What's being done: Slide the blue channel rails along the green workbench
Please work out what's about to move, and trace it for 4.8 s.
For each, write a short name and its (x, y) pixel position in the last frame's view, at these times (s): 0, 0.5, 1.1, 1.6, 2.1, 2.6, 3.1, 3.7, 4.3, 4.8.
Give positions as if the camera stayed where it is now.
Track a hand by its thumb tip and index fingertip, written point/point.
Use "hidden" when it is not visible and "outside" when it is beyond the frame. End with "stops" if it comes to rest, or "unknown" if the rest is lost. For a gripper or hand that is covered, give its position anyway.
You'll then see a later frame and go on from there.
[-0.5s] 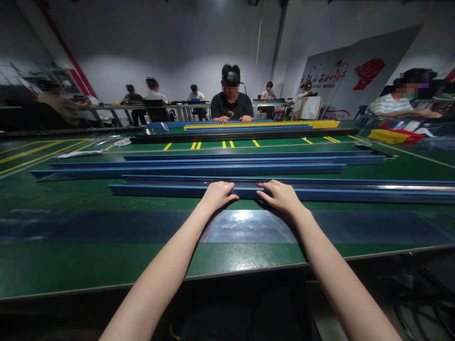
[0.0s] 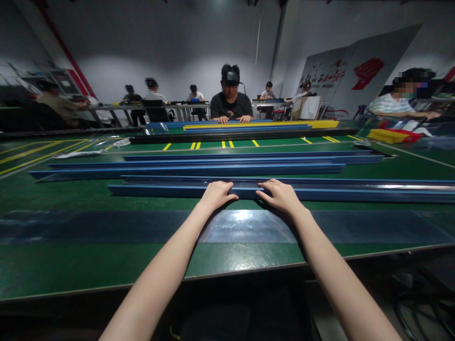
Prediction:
long blue channel rail: (284, 190) (284, 191) (284, 191) (284, 190) (285, 190) (295, 190) (295, 190) (295, 190) (305, 190) (304, 191)
right hand: (258, 192)/(257, 187) (259, 192)/(265, 190) (259, 192)/(263, 188) (256, 193)/(260, 190) (258, 190)/(263, 192) (274, 190)/(280, 192) (260, 192)/(267, 193) (252, 191)/(260, 193) (265, 191)/(273, 194) (261, 192)/(266, 192)

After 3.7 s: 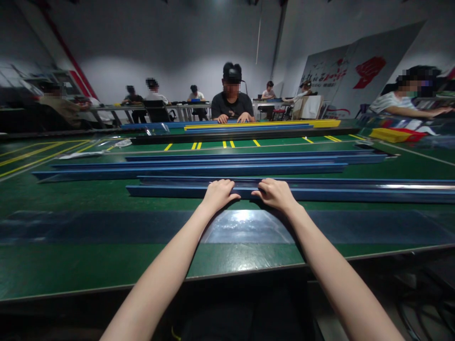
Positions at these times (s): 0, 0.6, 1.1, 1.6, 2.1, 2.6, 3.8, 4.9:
long blue channel rail: (298, 190) (307, 190) stops
right hand: (253, 191)/(262, 193) (267, 191)/(275, 194) (263, 193)/(268, 192) (261, 192)/(260, 188) stops

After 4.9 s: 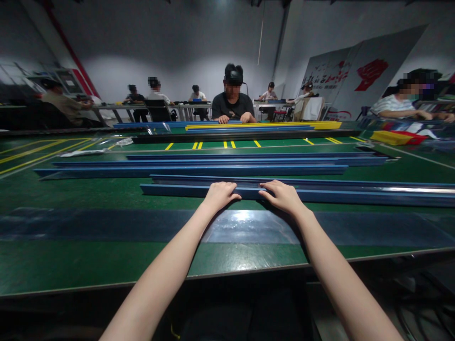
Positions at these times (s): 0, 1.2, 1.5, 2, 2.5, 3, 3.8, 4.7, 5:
long blue channel rail: (306, 191) (307, 191) (307, 191) (312, 192) (316, 193) (317, 193) (325, 193) stops
right hand: (260, 192)/(259, 187) (260, 193)/(262, 190) (256, 191)/(259, 192) (266, 191)/(270, 192) (272, 192)/(275, 192) (253, 191)/(259, 191) (266, 191)/(272, 193) (259, 194)/(260, 190) (259, 193)/(260, 190)

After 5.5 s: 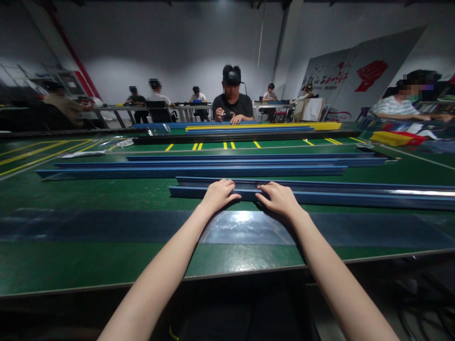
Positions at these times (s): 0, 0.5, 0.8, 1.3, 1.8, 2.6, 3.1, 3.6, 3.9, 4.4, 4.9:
right hand: (257, 195)/(258, 190) (258, 195)/(258, 189) (258, 195)/(257, 189) (257, 194)/(257, 189) (258, 194)/(257, 188) (257, 195)/(260, 194) (257, 193)/(263, 196) (258, 193)/(264, 196) (260, 193)/(266, 197) (271, 192)/(277, 197) (260, 196)/(267, 195)

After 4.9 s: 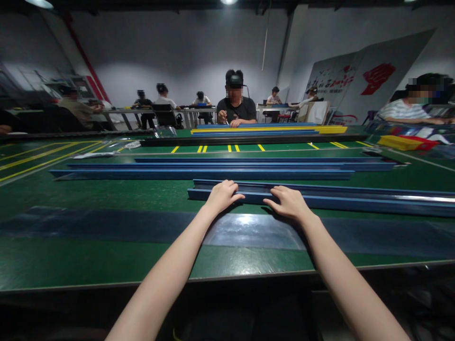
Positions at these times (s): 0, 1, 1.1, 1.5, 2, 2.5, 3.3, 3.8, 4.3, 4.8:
right hand: (265, 199)/(272, 199) (261, 198)/(261, 195) (261, 198)/(261, 195) (260, 198)/(261, 194) (261, 197)/(262, 195) (268, 196)/(272, 198) (258, 199)/(263, 198) (259, 199)/(264, 199) (259, 199)/(264, 199) (259, 199)/(261, 197)

